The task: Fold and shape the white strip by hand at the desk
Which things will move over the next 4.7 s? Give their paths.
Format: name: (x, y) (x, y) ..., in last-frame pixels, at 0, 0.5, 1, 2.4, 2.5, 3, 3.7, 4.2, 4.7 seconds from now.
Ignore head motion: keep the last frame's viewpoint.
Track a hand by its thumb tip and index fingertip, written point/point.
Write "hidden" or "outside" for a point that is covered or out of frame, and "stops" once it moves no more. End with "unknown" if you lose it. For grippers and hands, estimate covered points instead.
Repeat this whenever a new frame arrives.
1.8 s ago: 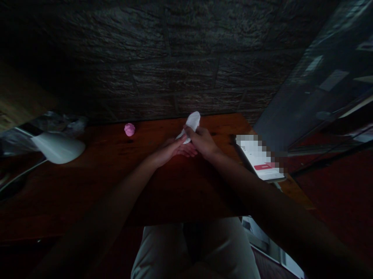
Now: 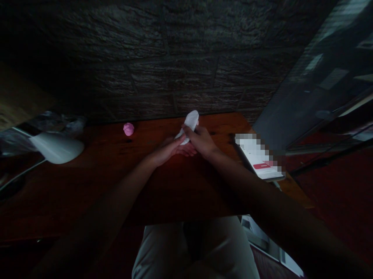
left hand: (185, 135)/(192, 150) (187, 136)/(193, 151) (188, 137)/(193, 151) (188, 136)/(193, 144) (187, 135)/(192, 143) (188, 136)/(191, 139) (189, 138)/(192, 139) (189, 136)/(193, 138) (190, 140)/(191, 142)
right hand: (182, 125)/(183, 136) (182, 126)/(184, 137) (181, 127)/(184, 138) (186, 120)/(187, 132) (185, 119)/(187, 132) (184, 115)/(182, 128) (185, 115)/(182, 125) (190, 110)/(187, 123) (193, 108)/(190, 123)

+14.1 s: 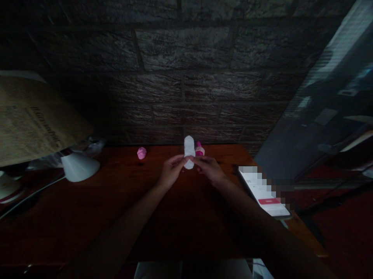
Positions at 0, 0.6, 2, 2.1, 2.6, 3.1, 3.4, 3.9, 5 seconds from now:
white oblong strip: (189, 152) (191, 153) (191, 154) (190, 155) (189, 156) (190, 155) (190, 155) (187, 156) (176, 151)

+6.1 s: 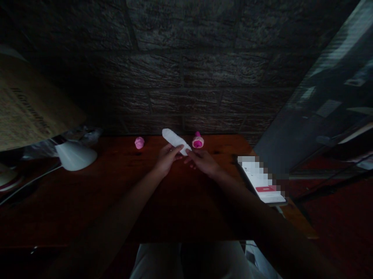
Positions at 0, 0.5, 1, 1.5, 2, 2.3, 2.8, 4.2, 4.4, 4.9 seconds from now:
white oblong strip: (177, 142) (181, 140) (182, 141) (183, 141) (184, 142) (185, 142) (184, 141) (188, 143) (188, 143) (189, 145)
left hand: (184, 146)/(182, 145) (186, 148)/(185, 147) (186, 148)/(185, 148) (187, 148)/(186, 148) (189, 150)/(187, 149) (190, 151)/(188, 149) (191, 151)/(188, 148) (192, 154)/(190, 150) stops
right hand: (185, 150)/(184, 158) (180, 157)/(180, 165) (180, 158)/(180, 165) (179, 159)/(180, 167) (179, 161)/(181, 168) (180, 161)/(180, 168) (179, 161)/(180, 168) (181, 164)/(180, 169) stops

